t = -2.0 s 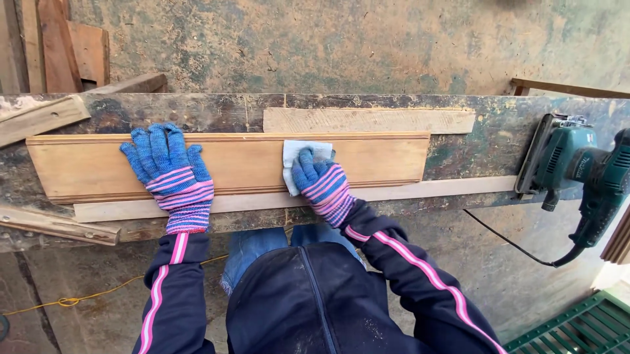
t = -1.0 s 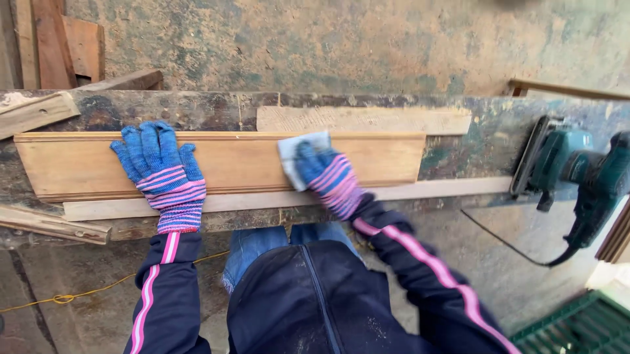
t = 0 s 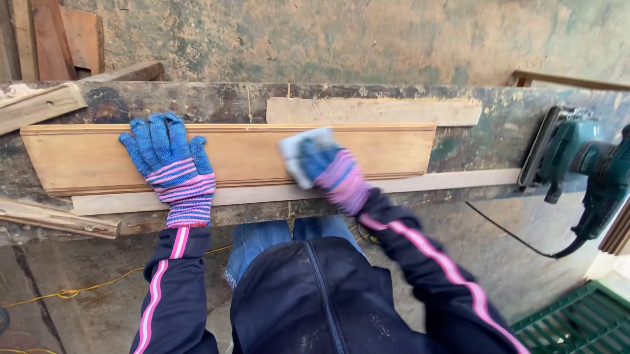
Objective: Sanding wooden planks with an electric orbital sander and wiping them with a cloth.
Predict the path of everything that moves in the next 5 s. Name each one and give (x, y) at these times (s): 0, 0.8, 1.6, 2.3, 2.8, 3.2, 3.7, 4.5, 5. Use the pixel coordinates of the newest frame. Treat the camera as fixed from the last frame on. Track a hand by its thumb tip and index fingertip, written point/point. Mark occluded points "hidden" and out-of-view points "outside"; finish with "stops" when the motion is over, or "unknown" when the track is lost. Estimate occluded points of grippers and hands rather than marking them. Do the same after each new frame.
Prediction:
grooved light-brown wooden plank: (231, 156) (245, 161) (304, 173) (268, 164) (266, 165) (260, 168) (259, 166) (259, 159) (258, 161)
folded pale blue sanding cloth: (304, 153) (379, 171) (351, 172) (415, 145) (414, 135) (428, 134) (397, 135) (364, 136) (458, 118)
left hand: (207, 144)/(176, 124) (216, 145)/(185, 124) (246, 185)/(220, 151) (222, 174)/(182, 131) (213, 176)/(172, 137) (215, 176)/(174, 138) (211, 174)/(170, 135) (207, 171)/(164, 129) (207, 170)/(164, 130)
right hand: (325, 167)/(316, 152) (371, 189)/(369, 174) (346, 184)/(347, 176) (404, 160)/(409, 146) (385, 154)/(389, 144) (405, 146)/(405, 139) (384, 155)/(389, 138) (366, 147)/(369, 137) (441, 126)/(443, 120)

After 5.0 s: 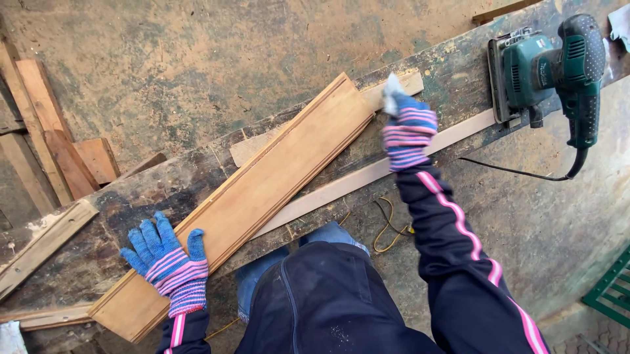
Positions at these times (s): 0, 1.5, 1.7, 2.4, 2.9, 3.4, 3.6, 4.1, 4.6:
grooved light-brown wooden plank: (240, 206) (232, 218) (230, 226) (260, 197) (256, 200) (259, 195) stops
folded pale blue sanding cloth: (394, 94) (237, 209) (337, 135) (336, 114) (364, 77) (334, 115) (345, 130) (382, 102) (389, 95)
left hand: (200, 229)/(155, 212) (201, 233)/(161, 216) (210, 238)/(166, 220) (202, 260)/(153, 248) (199, 259)/(152, 247) (199, 257)/(152, 247) (201, 258)/(154, 247) (205, 255)/(159, 245) (206, 260)/(160, 250)
right hand: (383, 108)/(382, 102) (260, 208)/(251, 198) (334, 146)/(328, 137) (321, 145)/(310, 126) (361, 96)/(354, 89) (340, 129)/(335, 117) (357, 136)/(355, 125) (382, 125)/(375, 114) (376, 132)/(369, 117)

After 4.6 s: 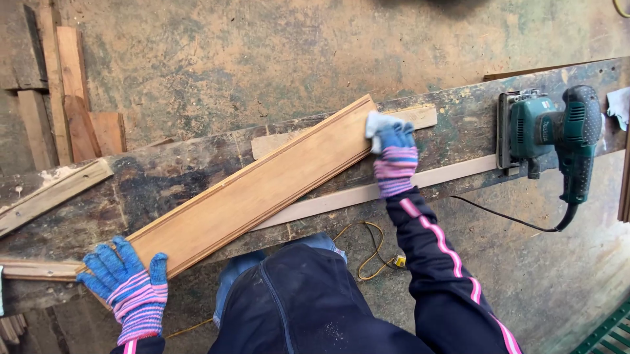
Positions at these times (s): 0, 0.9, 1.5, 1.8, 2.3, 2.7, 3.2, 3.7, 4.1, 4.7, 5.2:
grooved light-brown wooden plank: (240, 202) (200, 242) (180, 262) (173, 272) (174, 258) (187, 254) (185, 258) (172, 280) (166, 288) (153, 299) (144, 301)
folded pale blue sanding cloth: (383, 129) (132, 284) (105, 301) (139, 279) (133, 302) (107, 321) (199, 270) (154, 313) (114, 335) (127, 334) (114, 324)
left hand: (165, 258)/(116, 239) (97, 335)/(107, 333) (103, 336)/(113, 326) (92, 345)/(104, 338) (82, 343)/(97, 334) (91, 340)/(106, 333) (88, 349)/(105, 338) outside/(107, 345) outside/(109, 344) (116, 351)/(126, 335) (110, 348)/(121, 337)
right hand: (364, 161)/(360, 145) (145, 294)/(129, 288) (123, 302)/(112, 292) (150, 290)/(129, 283) (148, 310)/(126, 307) (129, 323)/(113, 326) (213, 277)/(195, 282) (173, 314)/(155, 325) (132, 337)/(116, 346) (145, 337)/(124, 344) (137, 329)/(112, 335)

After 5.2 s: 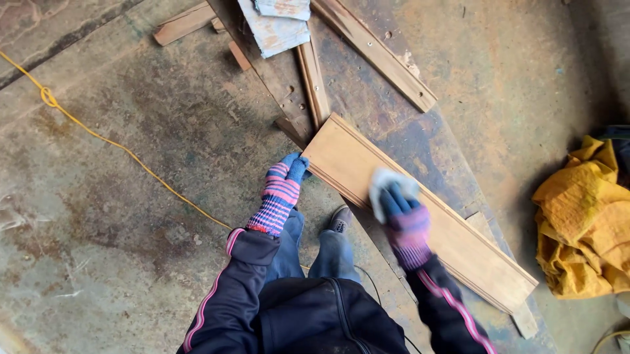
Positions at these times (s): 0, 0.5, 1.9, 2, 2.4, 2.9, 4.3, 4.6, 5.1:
grooved light-brown wooden plank: (416, 211) (422, 210) (402, 197) (410, 199) (413, 206) (412, 205) (409, 199) (408, 198) (412, 204)
folded pale blue sanding cloth: (391, 192) (339, 120) (377, 176) (415, 203) (433, 213) (482, 267) (473, 277) (492, 297) (432, 228)
left hand: (305, 160)/(304, 159) (309, 161)/(309, 158) (376, 144)/(375, 119) (388, 147)/(384, 119) (403, 153)/(397, 122) (409, 152)/(401, 123) (410, 147)/(404, 119) (404, 148)/(401, 122) (411, 152)/(409, 124)
right hand: (386, 210)/(381, 193) (332, 148)/(331, 130) (382, 193)/(386, 186) (410, 223)/(417, 215) (427, 219)/(434, 212) (464, 270)/(480, 259) (451, 283)/(456, 274) (486, 303)/(485, 301) (431, 243)/(442, 230)

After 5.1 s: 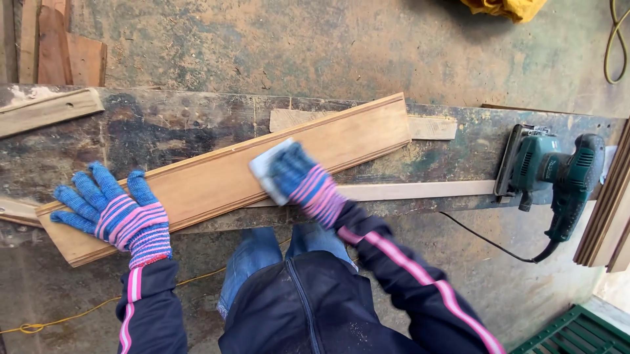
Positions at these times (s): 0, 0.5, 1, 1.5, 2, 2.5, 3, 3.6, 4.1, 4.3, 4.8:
grooved light-brown wooden plank: (234, 177) (232, 176) (225, 178) (227, 179) (228, 176) (228, 173) (226, 177) (253, 172) (292, 171) (293, 165) (288, 166)
folded pale blue sanding cloth: (275, 168) (268, 159) (367, 116) (373, 119) (364, 109) (373, 138) (369, 139) (368, 149) (427, 155) (404, 162) (422, 149)
left hand: (139, 179)/(97, 172) (137, 177)/(91, 171) (133, 179)/(89, 175) (135, 176)/(92, 172) (136, 175)/(91, 170) (135, 171)/(89, 166) (133, 179)/(89, 173) (206, 179)/(196, 139) (233, 202)/(226, 149) (232, 200)/(223, 147) (229, 200)/(218, 148)
right hand: (295, 175)/(284, 159) (289, 168)/(277, 150) (370, 137)/(368, 119) (364, 139)/(361, 123) (359, 133)/(351, 114) (360, 157)/(356, 142) (357, 159)/(353, 145) (377, 165)/(383, 178) (422, 170)/(425, 189) (415, 174)/(419, 183) (426, 160)/(434, 154)

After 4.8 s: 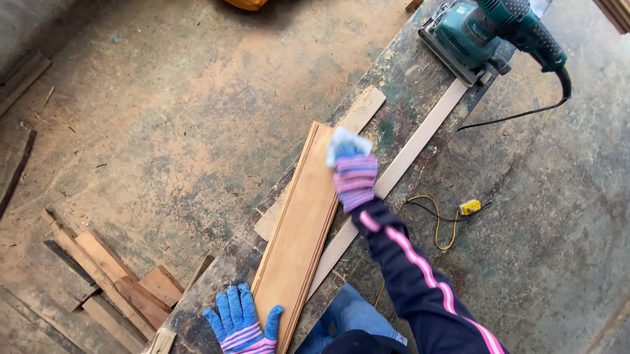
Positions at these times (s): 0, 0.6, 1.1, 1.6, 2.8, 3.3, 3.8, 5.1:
grooved light-brown wooden plank: (293, 246) (289, 255) (281, 264) (279, 263) (282, 264) (287, 270) (284, 270) (279, 267)
folded pale blue sanding cloth: (348, 148) (329, 157) (301, 200) (301, 228) (319, 140) (301, 142) (270, 219) (326, 172)
left hand: (279, 309)/(241, 286) (279, 307)/(241, 284) (274, 307)/(237, 286) (273, 310)/(235, 289) (253, 331)/(212, 325) (255, 343)/(215, 339) (254, 342)/(215, 338) (246, 344)/(209, 339)
right hand: (361, 148)/(356, 144) (340, 147)/(344, 135) (318, 178)/(309, 176) (306, 223)/(298, 211) (319, 166)/(311, 159) (308, 160)/(300, 157) (286, 228)/(269, 218) (324, 188)/(322, 183)

